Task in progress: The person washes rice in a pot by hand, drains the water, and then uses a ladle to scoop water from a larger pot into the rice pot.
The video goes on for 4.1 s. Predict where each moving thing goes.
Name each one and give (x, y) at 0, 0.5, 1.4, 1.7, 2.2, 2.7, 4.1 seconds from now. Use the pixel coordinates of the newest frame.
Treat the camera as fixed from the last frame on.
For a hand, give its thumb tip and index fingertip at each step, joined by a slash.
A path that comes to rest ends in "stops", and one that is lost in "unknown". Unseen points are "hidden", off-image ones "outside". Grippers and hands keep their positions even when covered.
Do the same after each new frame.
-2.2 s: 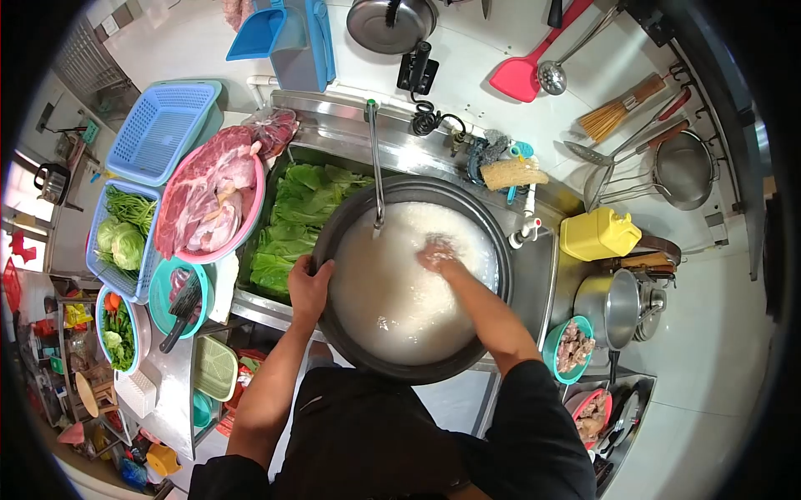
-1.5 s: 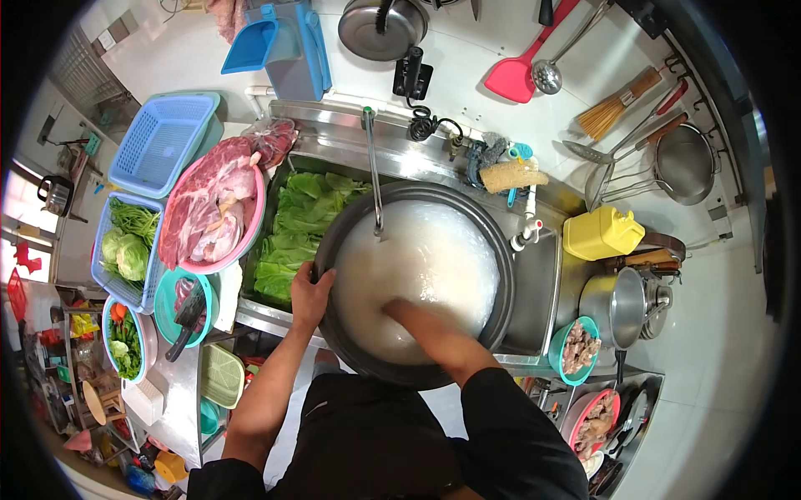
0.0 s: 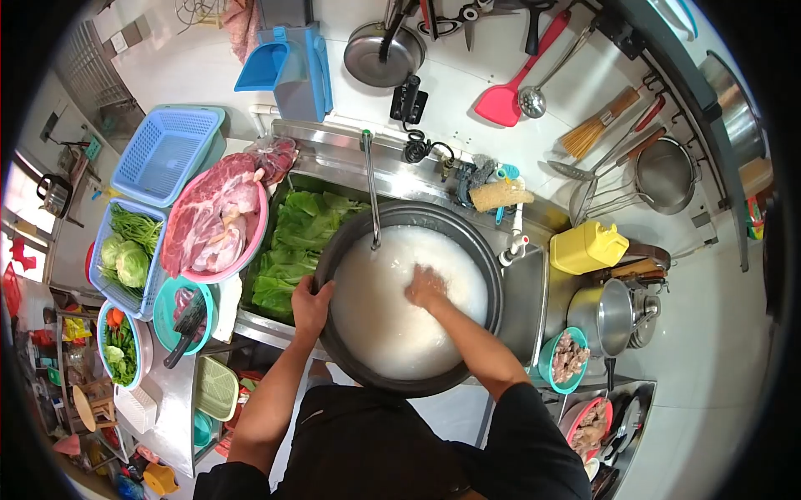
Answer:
right hand: (407, 287)/(419, 269) (363, 266)/(372, 261) (378, 236)/(383, 237) (396, 229)/(397, 235) (393, 230)/(398, 232) (373, 250)/(367, 248) (490, 251)/(492, 246)

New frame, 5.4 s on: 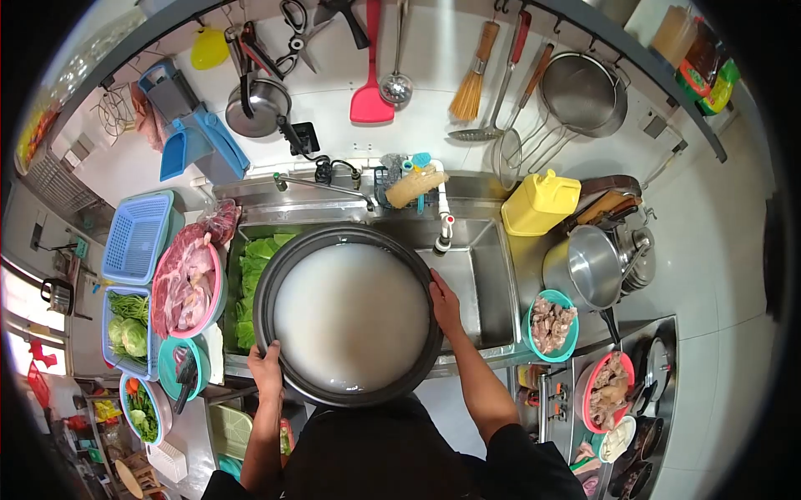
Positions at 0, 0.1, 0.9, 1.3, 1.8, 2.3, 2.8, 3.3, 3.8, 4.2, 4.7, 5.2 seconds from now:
large dark rice pot: (349, 315) (351, 314) (362, 313) (369, 313) (370, 314) (374, 313) (377, 312) stops
left hand: (274, 343)/(275, 344) (277, 343)/(276, 344) (287, 338)/(285, 341) (295, 338)/(291, 338) (301, 338)/(295, 333) (304, 334)/(298, 332) (315, 332)/(309, 332) (317, 331)/(311, 331) (322, 331)/(316, 331) (323, 330)/(318, 328) stops
right hand: (433, 284)/(435, 271) (435, 284)/(435, 273) (453, 287)/(442, 286) (454, 287)/(443, 287) (456, 289)/(446, 289) stops

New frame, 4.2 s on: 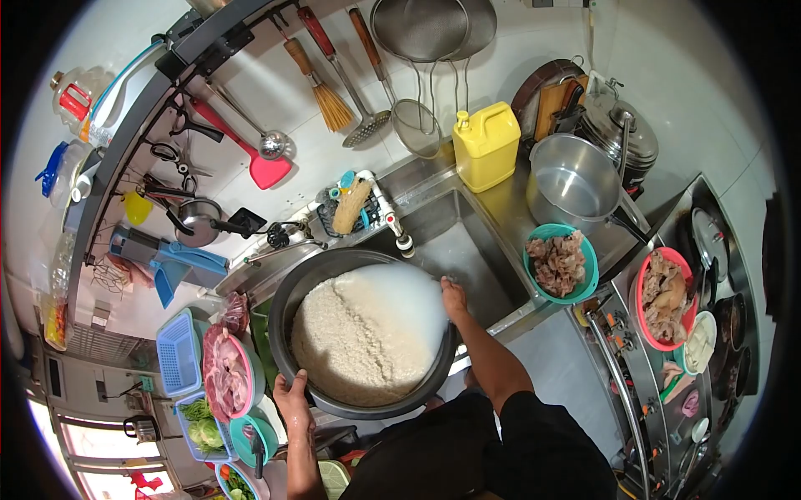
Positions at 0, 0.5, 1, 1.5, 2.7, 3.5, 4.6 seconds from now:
large dark rice pot: (362, 334) (362, 333) (362, 332) (363, 332) (364, 332) (364, 330) (344, 338)
left hand: (301, 371)/(299, 371) (302, 372)/(298, 369) (303, 370)/(300, 369) (303, 369)/(301, 367) (305, 368)/(302, 364) (306, 366)/(303, 365) (286, 380)/(285, 389)
right hand: (444, 276)/(444, 285) (440, 278)/(440, 286) (440, 278)/(440, 284) (443, 278)/(442, 285) (446, 279)/(444, 288) (446, 281)/(444, 288) (423, 284)/(420, 295)

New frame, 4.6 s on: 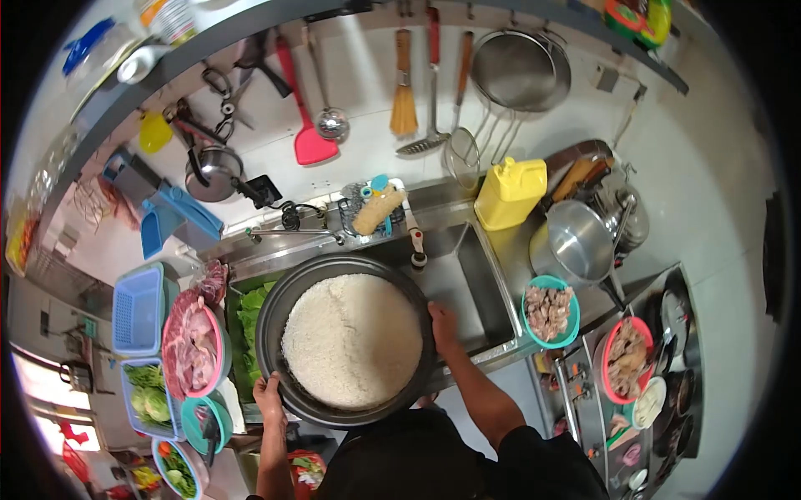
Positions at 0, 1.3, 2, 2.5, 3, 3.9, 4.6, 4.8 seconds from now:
large dark rice pot: (347, 340) (335, 341) (337, 342) (327, 346) (342, 340) stops
left hand: (275, 373)/(273, 382) (269, 375)/(268, 376) (271, 376)/(269, 375) (268, 377)/(267, 377) (271, 375)/(271, 373) (327, 409)/(296, 402) (369, 397)/(340, 387) (358, 406)/(339, 397)
right hand: (432, 303)/(424, 313) (396, 370)/(381, 356) (350, 352)/(351, 346) (355, 309)/(351, 301) (329, 365)/(322, 362) (611, 300)/(621, 289) (607, 309)/(609, 302) (614, 308)/(616, 301)

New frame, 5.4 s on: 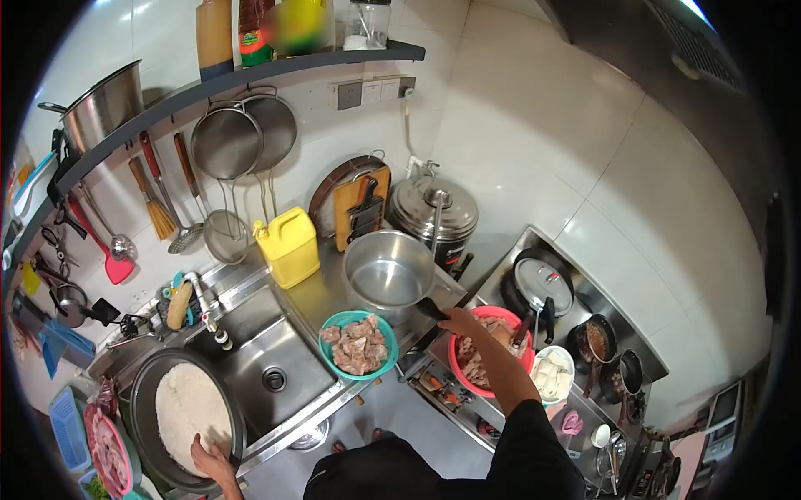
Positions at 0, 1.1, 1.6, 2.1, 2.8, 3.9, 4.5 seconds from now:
long-handled steel ladle: (436, 229) (447, 200) (417, 188) (395, 210) (410, 196) (436, 200) (414, 219)
round steel stockpot lid: (436, 209) (436, 209) (436, 209) (436, 201) (460, 220) (468, 224) (468, 224)
left hand: (211, 444)/(197, 438) (440, 235)/(433, 234) (417, 252)/(406, 250) (402, 290)/(397, 287) (408, 271)/(401, 273) (422, 251)/(426, 264) (316, 336)/(315, 339)
right hand: (442, 321)/(447, 315) (453, 226)/(450, 226) (452, 207)/(450, 210) (434, 195)/(435, 189) (467, 220)/(474, 215) (428, 224)/(428, 227) (410, 224)/(413, 224)

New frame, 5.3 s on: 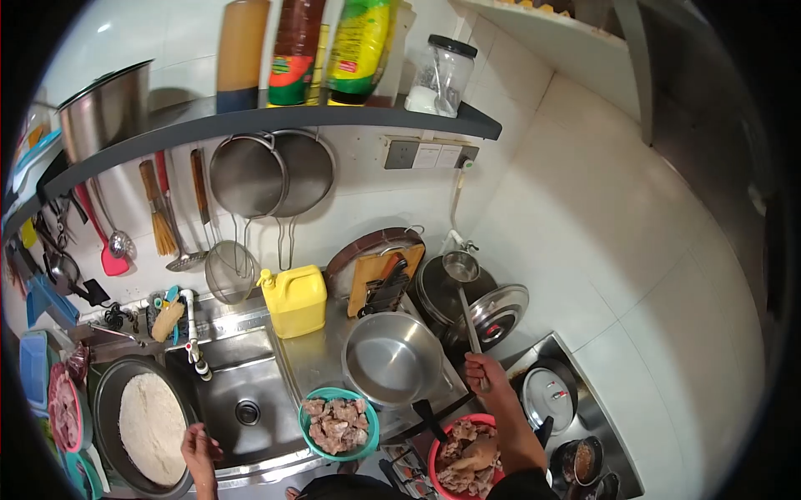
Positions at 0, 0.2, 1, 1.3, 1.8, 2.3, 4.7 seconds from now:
large dark rice pot: (146, 425) (146, 425) (146, 430) (145, 432) (141, 435) (137, 439) (170, 396)
long-handled steel ladle: (468, 312) (464, 343) (183, 487) outside (139, 493) (119, 471) hidden
left hand: (199, 430)/(202, 428) (149, 441)/(146, 432) (132, 478)/(128, 482) stops
right hand: (469, 354)/(478, 361) (479, 400)/(490, 404) outside outside outside outside unknown

